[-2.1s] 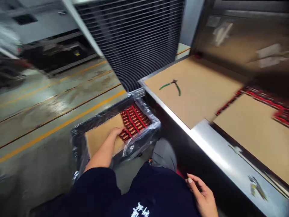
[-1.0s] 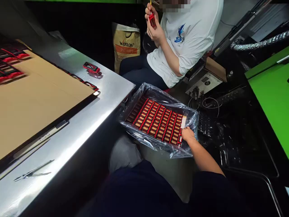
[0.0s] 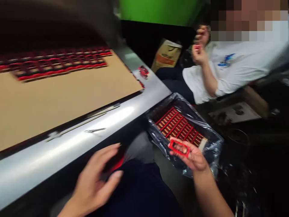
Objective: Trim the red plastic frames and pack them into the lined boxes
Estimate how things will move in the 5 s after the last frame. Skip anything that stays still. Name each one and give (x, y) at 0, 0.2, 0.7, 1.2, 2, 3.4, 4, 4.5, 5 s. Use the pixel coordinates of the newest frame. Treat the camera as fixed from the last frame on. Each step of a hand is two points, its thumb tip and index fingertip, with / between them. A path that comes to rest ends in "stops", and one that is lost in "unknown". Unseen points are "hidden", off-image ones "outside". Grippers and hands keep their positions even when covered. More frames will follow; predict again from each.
red and black plastic frame: (179, 148) (125, 169) (103, 192) (104, 195) (202, 142) (195, 159) hidden hidden hidden
red and black plastic frame: (101, 62) (101, 62) (101, 62) (101, 62) (101, 62) (101, 62) (98, 63) (94, 161) (94, 177)
red and black plastic frame: (94, 63) (94, 63) (94, 63) (94, 63) (94, 63) (94, 63) (94, 63) (100, 105) (107, 157)
left hand: (121, 167)/(122, 148) (122, 182)/(120, 160) (102, 210)/(95, 193) (100, 210)/(94, 197) (118, 175)/(118, 158) (111, 173)/(115, 162) (19, 164)/(35, 154) (34, 186)/(51, 162) (92, 207)/(95, 191)
right hand: (182, 148)/(173, 144) (135, 175)/(129, 173) (111, 190)/(112, 185) (111, 196)/(114, 187) (196, 140)/(197, 140) (196, 159)/(197, 157) (94, 73)/(94, 65) (93, 172)/(94, 167) (66, 192)/(73, 179)

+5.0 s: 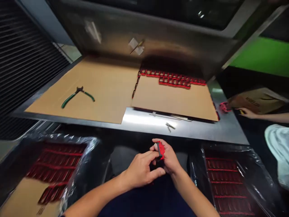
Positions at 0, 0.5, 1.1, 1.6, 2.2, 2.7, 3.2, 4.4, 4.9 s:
red and black plastic frame: (160, 151) (155, 157) (157, 159) (158, 161) (157, 161) (157, 163) (158, 162) (158, 165) (164, 175)
red and black plastic frame: (163, 145) (142, 193) (139, 194) (140, 197) hidden hidden hidden hidden hidden
left hand: (162, 167)/(160, 160) (153, 169)/(153, 167) (152, 171)/(154, 163) (161, 170)/(158, 154) (154, 170)/(159, 146) (151, 171)/(159, 150) (152, 169)/(157, 145) (153, 171)/(156, 145) (163, 187)/(163, 152)
right hand: (153, 145)/(152, 142) (160, 152)/(158, 146) (159, 159)/(157, 157) (162, 166)/(157, 163) (166, 165)/(160, 159) (162, 162)/(157, 162) (163, 162)/(158, 162) (164, 164)/(161, 166) (166, 167)/(161, 175)

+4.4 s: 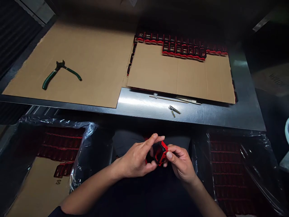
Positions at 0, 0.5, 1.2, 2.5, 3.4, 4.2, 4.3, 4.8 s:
metal nail clipper: (174, 110) (174, 110) (174, 110) (174, 110) (171, 165) (171, 167) stops
red and black plastic frame: (160, 153) (167, 164) (161, 150) (152, 148) (160, 160) stops
red and black plastic frame: hidden hidden (141, 175) (143, 158) (146, 165) (147, 165) (147, 165) (144, 165)
left hand: (154, 158)/(158, 134) (165, 177)/(166, 144) (159, 163)/(163, 144) (156, 161)/(150, 136) (159, 170)/(163, 142) (161, 171)/(164, 143) (161, 171)/(166, 143) (161, 172)/(167, 145)
right hand: (166, 153)/(163, 155) (169, 157)/(163, 162) (166, 159)/(157, 156) (167, 141)/(164, 138) (169, 171)/(165, 170) (169, 174)/(166, 172) (169, 173)/(166, 171) (170, 175)/(163, 173)

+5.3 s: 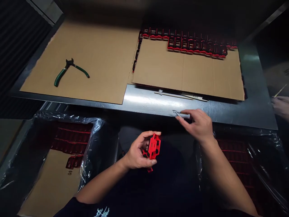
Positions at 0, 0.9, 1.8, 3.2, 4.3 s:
metal nail clipper: (182, 115) (174, 104) stops
red and black plastic frame: (154, 146) (158, 149) (158, 149) (178, 150) (250, 198)
red and black plastic frame: (147, 158) (148, 155) (148, 154) (156, 152) (170, 136)
left hand: (157, 164)/(155, 135) (161, 166)/(158, 136) (162, 166)/(159, 137) (164, 158)/(168, 139) (177, 126)/(170, 136)
right hand: (177, 117)/(181, 114) (162, 155)/(155, 150) (162, 156)/(160, 149) (186, 146)/(184, 148) (244, 185)/(244, 187)

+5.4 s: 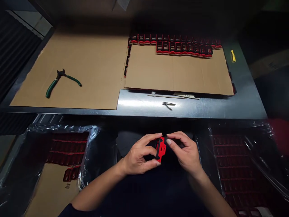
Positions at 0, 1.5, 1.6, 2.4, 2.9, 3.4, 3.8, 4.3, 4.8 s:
red and black plastic frame: (161, 149) (162, 146) (161, 145) (159, 146) (160, 148) (159, 151) (165, 159) (160, 150) (152, 146)
left hand: (161, 162)/(158, 160) (155, 155)/(157, 136) (156, 155)/(158, 140) (159, 157)/(159, 135) (157, 157)/(162, 136) (156, 157)/(148, 139) (166, 174)/(153, 141) (161, 159)/(159, 129) (157, 160)/(151, 131)
right hand: (169, 140)/(166, 137) (164, 152)/(162, 149) (163, 153)/(161, 150) (166, 148)/(162, 146) (165, 151)/(161, 147) (163, 154)/(162, 155) (165, 158)/(164, 158) (164, 149)/(163, 150) (168, 113)/(172, 103)

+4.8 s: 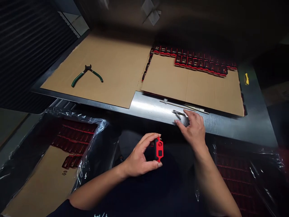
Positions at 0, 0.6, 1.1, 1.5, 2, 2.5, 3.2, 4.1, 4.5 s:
metal nail clipper: (178, 114) (178, 139) (167, 150) (162, 169) (170, 165) (170, 169) (170, 168) (166, 167) (188, 120)
red and black plastic frame: (158, 149) (150, 149) (158, 152) (160, 156) (157, 156) (161, 164) (161, 163) (158, 161) (151, 154)
left hand: (162, 164)/(160, 135) (152, 170)/(150, 133) (154, 161)/(163, 139) (156, 164)/(166, 147) (156, 178)/(160, 143) (163, 186)/(167, 147) (164, 185)/(167, 146) (160, 184)/(160, 142) (152, 173)/(151, 141)
right hand: (177, 121)/(182, 113) (180, 142)/(179, 136) (172, 150)/(162, 146) (159, 175)/(157, 160) (172, 172)/(169, 168) (167, 178)/(163, 176) (169, 177)/(164, 175) (168, 173)/(163, 172) (185, 120)/(189, 118)

